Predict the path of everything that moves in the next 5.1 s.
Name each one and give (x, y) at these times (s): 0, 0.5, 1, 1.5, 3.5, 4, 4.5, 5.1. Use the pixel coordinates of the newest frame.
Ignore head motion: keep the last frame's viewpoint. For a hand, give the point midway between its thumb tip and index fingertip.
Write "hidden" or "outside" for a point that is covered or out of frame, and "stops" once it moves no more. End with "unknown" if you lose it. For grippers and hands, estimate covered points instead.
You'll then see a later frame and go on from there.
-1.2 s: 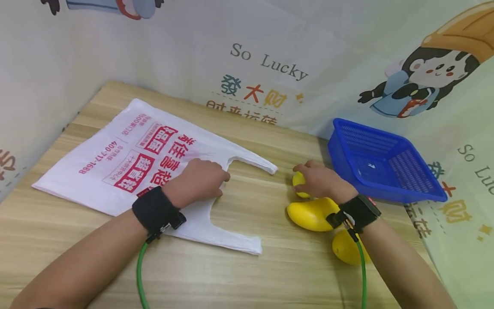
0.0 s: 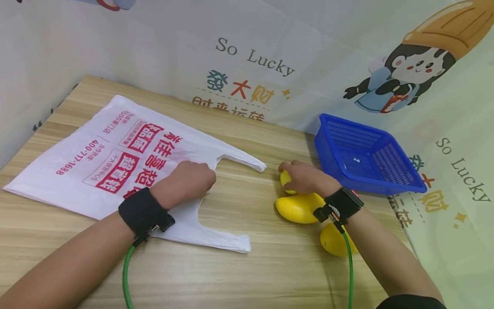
white plastic bag with red print: (133, 167) (136, 167) (144, 167) (149, 166) (147, 167) (148, 168) stops
small yellow lemon: (289, 181) (283, 178) (267, 178) (252, 181) hidden hidden hidden hidden
left hand: (200, 185) (204, 185) (209, 184) (213, 180) (214, 172) (212, 171) (211, 170) (215, 170)
right hand: (273, 178) (268, 174) (254, 176) (240, 180) unknown

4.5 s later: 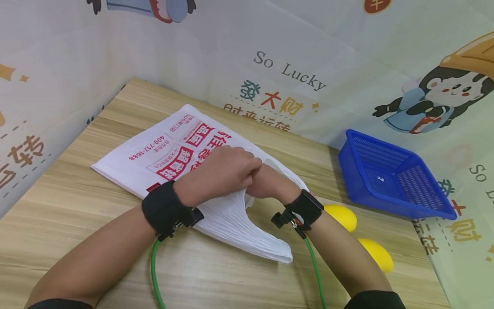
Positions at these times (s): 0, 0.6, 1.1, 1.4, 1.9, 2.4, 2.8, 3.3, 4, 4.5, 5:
yellow mango: (337, 218) (337, 218) (337, 218) (337, 218) (334, 216) (334, 215) (333, 215) (332, 217) (332, 216) (324, 214) (313, 211)

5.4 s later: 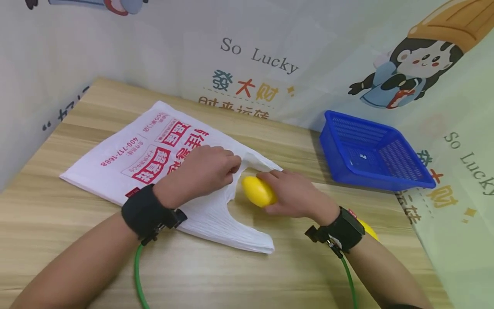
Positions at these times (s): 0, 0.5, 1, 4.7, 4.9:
yellow mango: (263, 192) (245, 189) (238, 191) hidden (227, 195)
left hand: (228, 172) (233, 172) (231, 168) (233, 165) (233, 163)
right hand: (254, 189) (234, 186) (227, 186) unknown

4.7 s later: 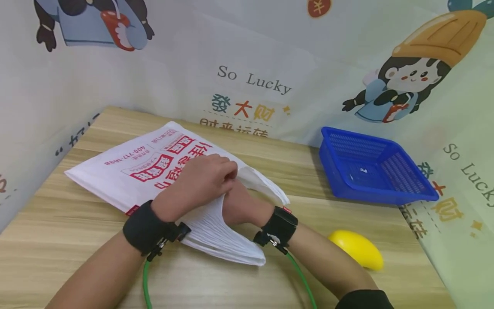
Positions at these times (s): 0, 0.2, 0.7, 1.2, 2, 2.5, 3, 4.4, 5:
yellow mango: (356, 249) (356, 249) (356, 249) (356, 249) (356, 249) (356, 249) (354, 241) (347, 239) (332, 231)

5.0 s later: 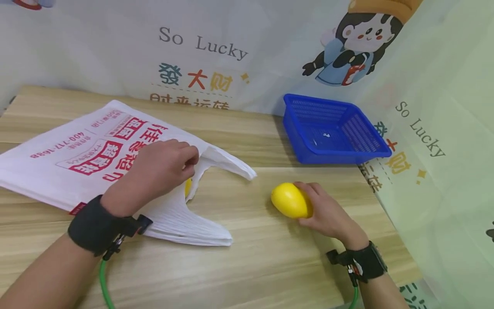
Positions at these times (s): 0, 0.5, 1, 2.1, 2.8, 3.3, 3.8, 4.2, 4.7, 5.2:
yellow mango: (294, 202) (267, 193) (238, 188) (215, 177) (207, 175) hidden hidden hidden hidden hidden
right hand: (287, 198) (260, 189) (232, 183) (205, 170) (190, 170) (186, 163) (186, 158) (186, 157) (185, 161) (196, 166)

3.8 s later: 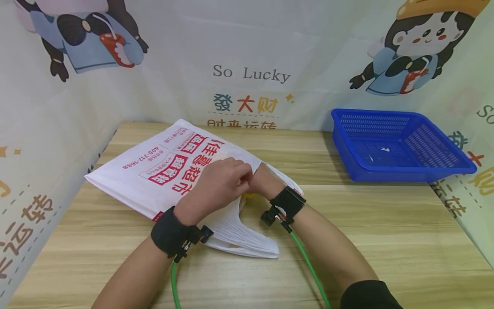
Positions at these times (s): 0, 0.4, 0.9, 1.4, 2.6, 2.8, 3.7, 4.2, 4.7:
white plastic bag with red print: (187, 173) (186, 173) (187, 173) (186, 174) (184, 170) (184, 170) (194, 174) (217, 178) (220, 180)
yellow mango: hidden hidden hidden hidden hidden hidden (231, 211) (260, 210) (264, 210)
left hand: (241, 179) (240, 179) (240, 178) (239, 178) (238, 168) (238, 166) (237, 181) (251, 217) (257, 249)
right hand: (235, 173) (236, 172) (234, 175) (243, 179) (273, 184) (274, 183) (292, 173) (309, 159) (312, 156)

